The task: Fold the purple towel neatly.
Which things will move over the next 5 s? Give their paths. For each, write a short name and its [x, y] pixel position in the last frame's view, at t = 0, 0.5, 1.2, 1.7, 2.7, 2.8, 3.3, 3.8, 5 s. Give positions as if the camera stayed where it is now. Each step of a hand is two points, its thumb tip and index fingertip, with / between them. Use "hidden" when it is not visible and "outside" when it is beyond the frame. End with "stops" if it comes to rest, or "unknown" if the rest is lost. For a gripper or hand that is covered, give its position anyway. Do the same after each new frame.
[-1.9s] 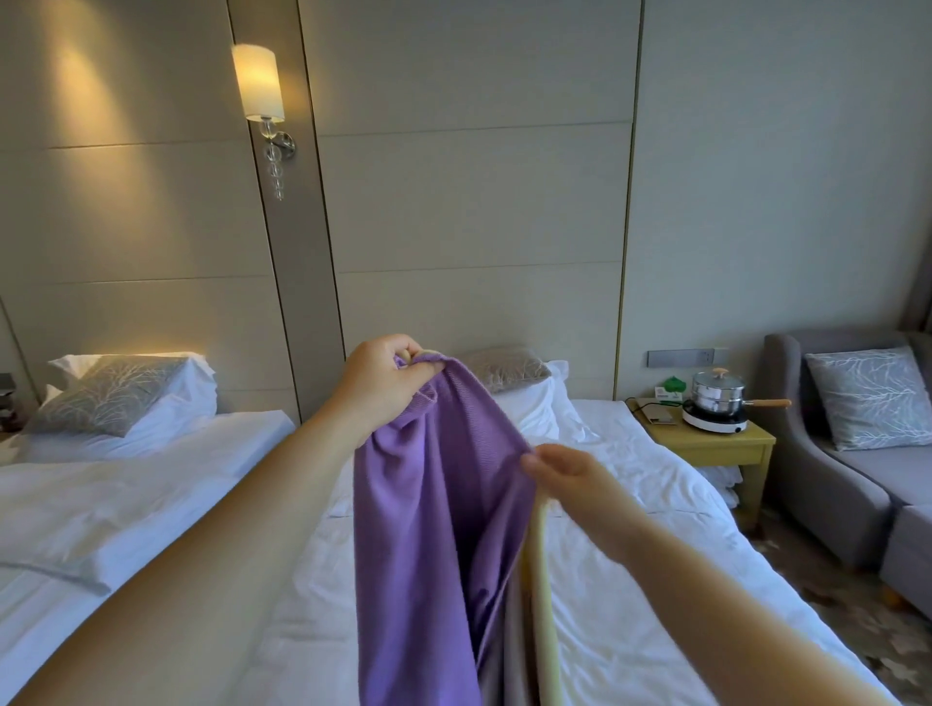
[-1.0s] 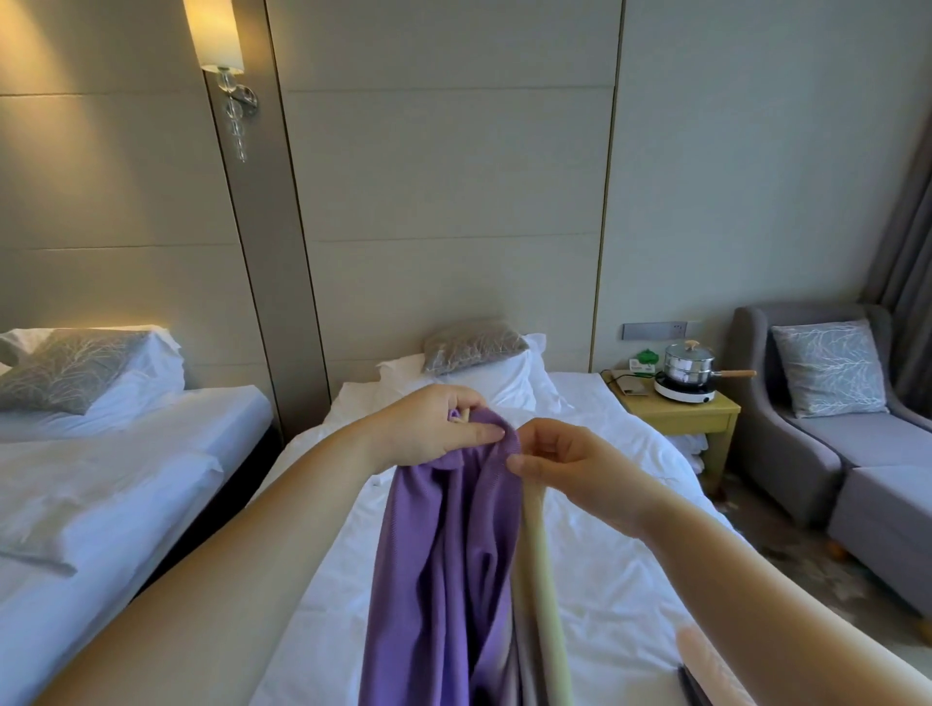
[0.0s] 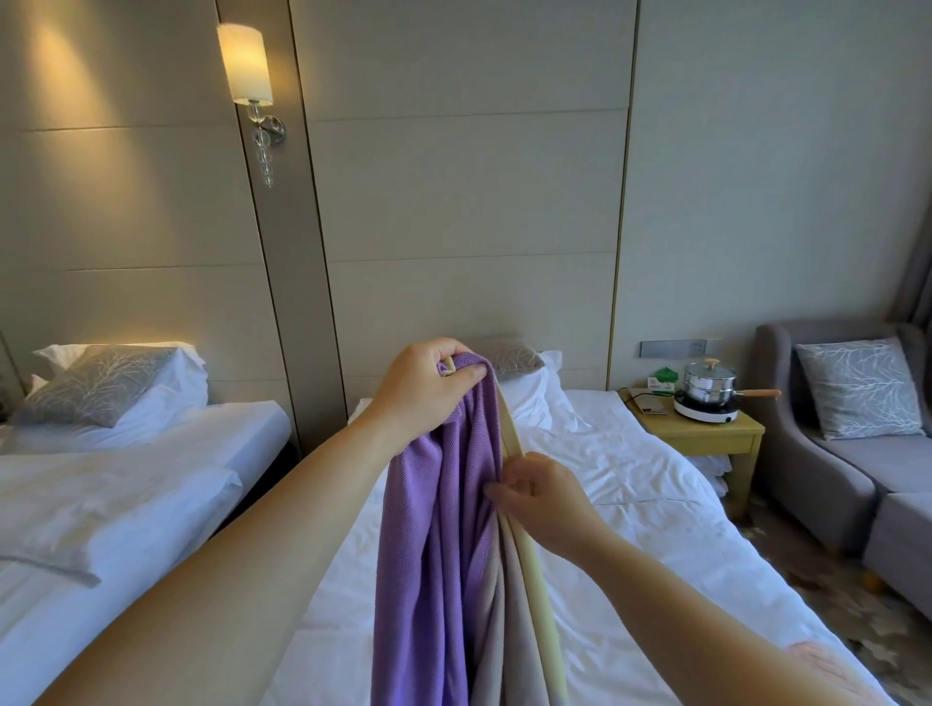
purple towel with yellow band: [454, 546] [467, 537] [486, 580] [475, 559] [451, 531] [457, 549] [488, 591] [485, 578] [487, 547]
left hand: [481, 362]/[481, 366] [429, 369]/[432, 377] [513, 405]/[505, 416] [503, 365]/[500, 374] [443, 346]/[450, 355] [477, 375]/[468, 382] [534, 459]/[541, 456] [511, 409]/[521, 414] [487, 349]/[473, 364]
right hand: [492, 491]/[507, 501] [547, 411]/[540, 426] [549, 493]/[538, 493] [512, 480]/[501, 472] [531, 476]/[531, 483] [536, 462]/[534, 467] [546, 453]/[544, 457] [545, 466]/[543, 467] [494, 496]/[522, 505]

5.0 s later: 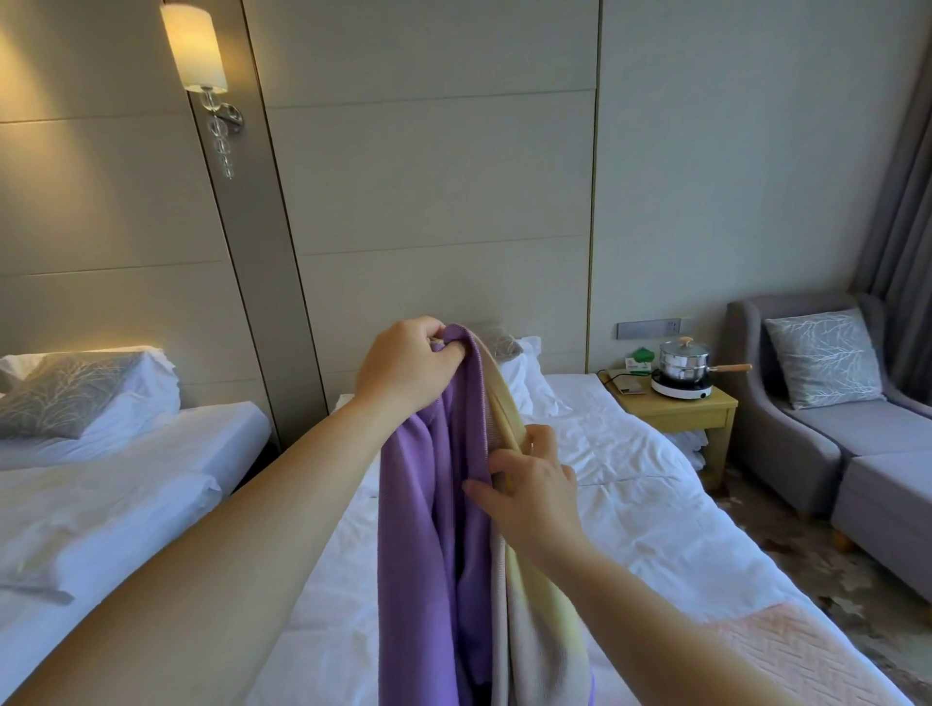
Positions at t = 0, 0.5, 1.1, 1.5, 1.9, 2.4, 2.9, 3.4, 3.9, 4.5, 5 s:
purple towel with yellow band: [459, 539] [435, 540] [477, 596] [509, 601] [488, 561] [468, 572] [458, 545] [482, 559] [449, 599] [470, 636] [463, 674]
left hand: [451, 338]/[438, 353] [394, 336]/[397, 348] [498, 498]/[517, 468] [523, 482]/[545, 477] [467, 406]/[488, 407] [476, 393]/[496, 397] [445, 373]/[460, 374] [428, 412]/[441, 409] [386, 456]/[402, 451] [496, 459]/[512, 476] [450, 496]/[442, 492]
right hand: [464, 486]/[492, 494] [529, 559]/[529, 552] [487, 453]/[478, 462] [528, 464]/[517, 470] [568, 508]/[588, 500] [498, 522]/[489, 461] [547, 487]/[550, 488] [562, 419]/[575, 396] [540, 460]/[549, 457] [525, 466]/[527, 459] [542, 510]/[529, 498]

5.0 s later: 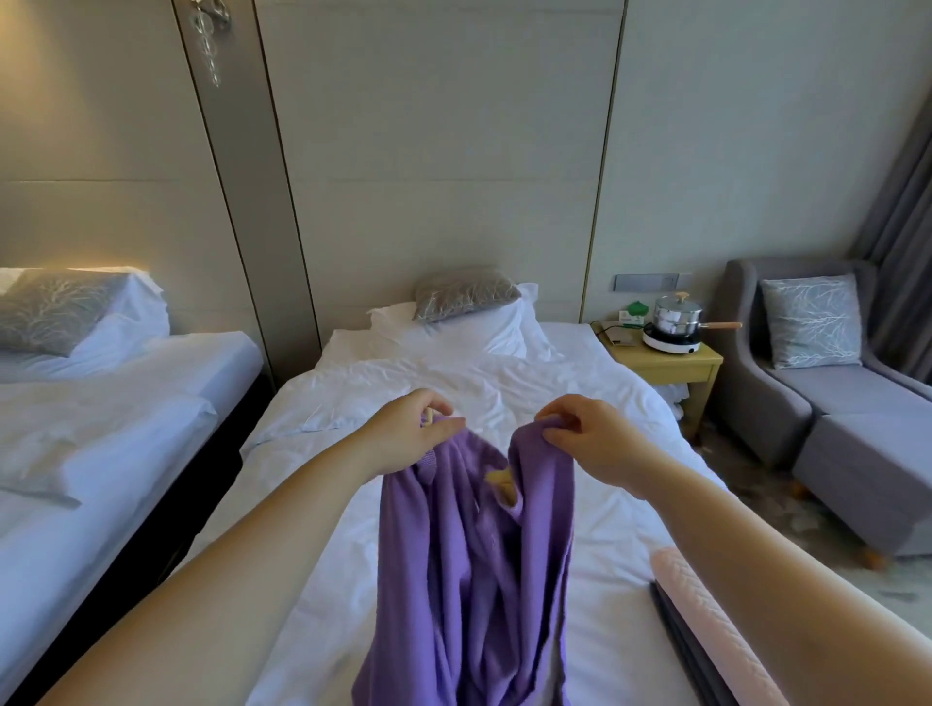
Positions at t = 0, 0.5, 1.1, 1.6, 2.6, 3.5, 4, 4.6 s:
purple towel with yellow band: [469, 568] [454, 680] [452, 674] [449, 391] [470, 484] [458, 563] [447, 581] [473, 583]
left hand: [462, 416]/[453, 412] [380, 696]/[357, 680] [389, 647]/[383, 658] [403, 325]/[396, 322] [358, 541]/[365, 530] [446, 663]/[448, 653] [462, 672]/[471, 659] [491, 684]/outside
right hand: [548, 432]/[537, 421] [542, 694]/[539, 701] [522, 654]/[519, 663] [507, 346]/[500, 350] [522, 575]/[513, 574] [488, 661]/[493, 646] [471, 700]/[481, 666] outside

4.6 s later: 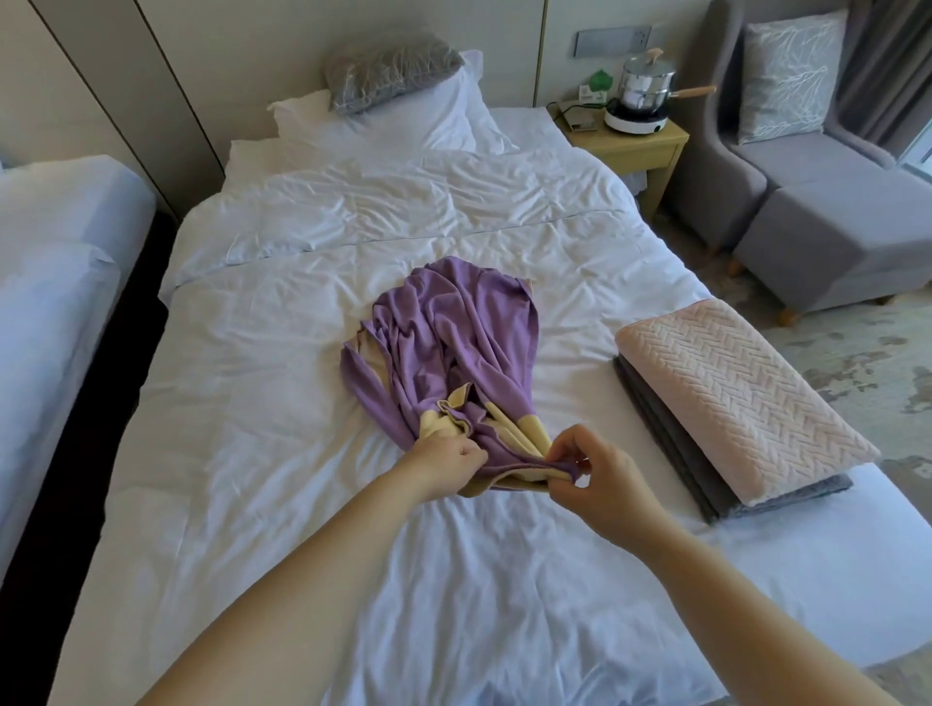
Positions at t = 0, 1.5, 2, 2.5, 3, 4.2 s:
purple towel with yellow band: [451, 371] [498, 371] [514, 345] [462, 171] [418, 56] [395, 23]
left hand: [480, 453]/[475, 479] [495, 409]/[467, 386] [379, 330]/[392, 329] [13, 10]/[44, 7] outside outside
right hand: [554, 486]/[552, 465] [671, 431]/[657, 423] [686, 354]/[674, 337] outside outside outside

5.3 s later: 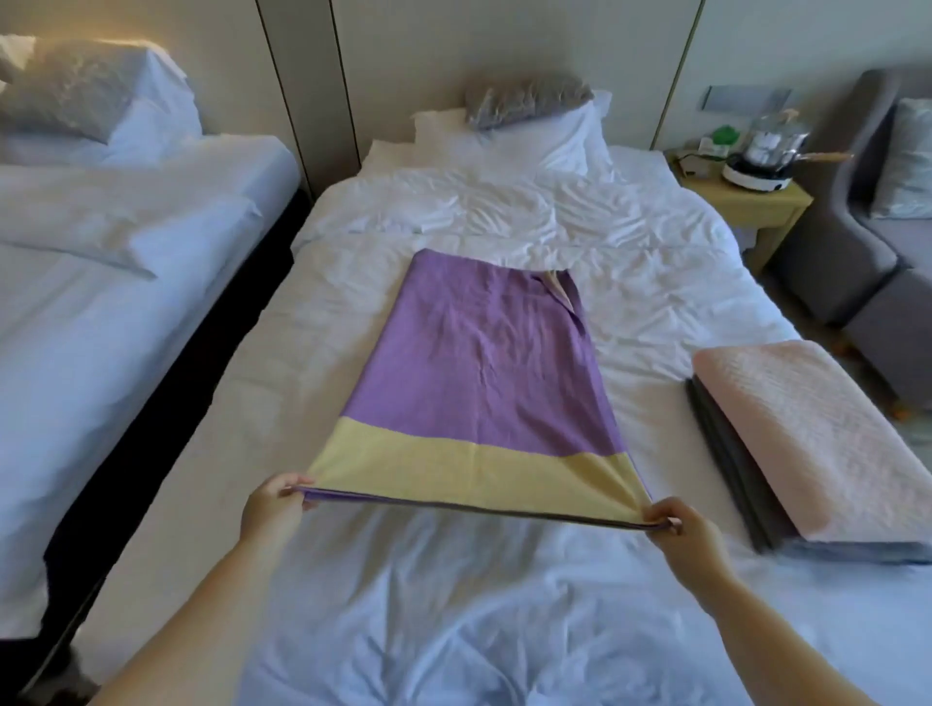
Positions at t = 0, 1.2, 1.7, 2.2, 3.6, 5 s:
purple towel with yellow band: [481, 386] [487, 468] [483, 448] [484, 412] [513, 350] [496, 355]
left hand: [293, 500]/[311, 484] [427, 584]/[415, 546] [439, 470]/[435, 453] [459, 394]/[454, 373] [514, 289]/[517, 293] [446, 298]/[441, 292]
right hand: [654, 537]/[649, 528] [586, 595]/[605, 558] [531, 491]/[536, 459] [527, 408]/[535, 386] [567, 291]/[571, 284] [554, 303]/[552, 299]

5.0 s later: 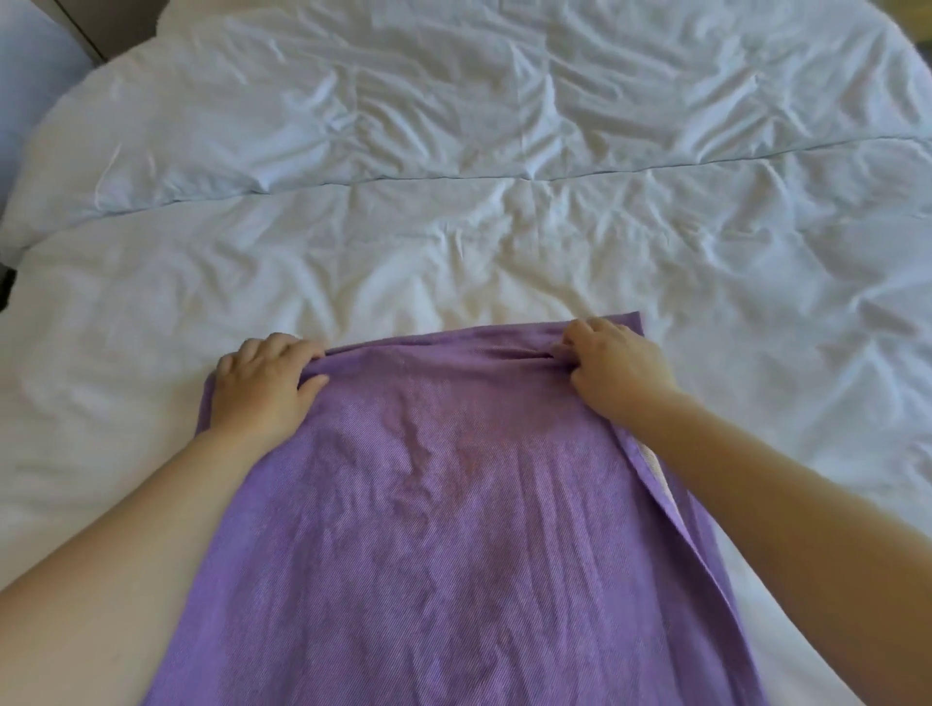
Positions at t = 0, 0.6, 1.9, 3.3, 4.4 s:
purple towel with yellow band: [459, 524] [440, 519] [440, 514] [439, 684] outside
left hand: [325, 377]/[315, 359] [234, 343]/[234, 353] [214, 356]/[213, 359] [314, 692]/[310, 617] outside
right hand: [580, 356]/[573, 340] [597, 307]/[607, 308] [636, 302]/[631, 291] [619, 653]/[633, 578] outside

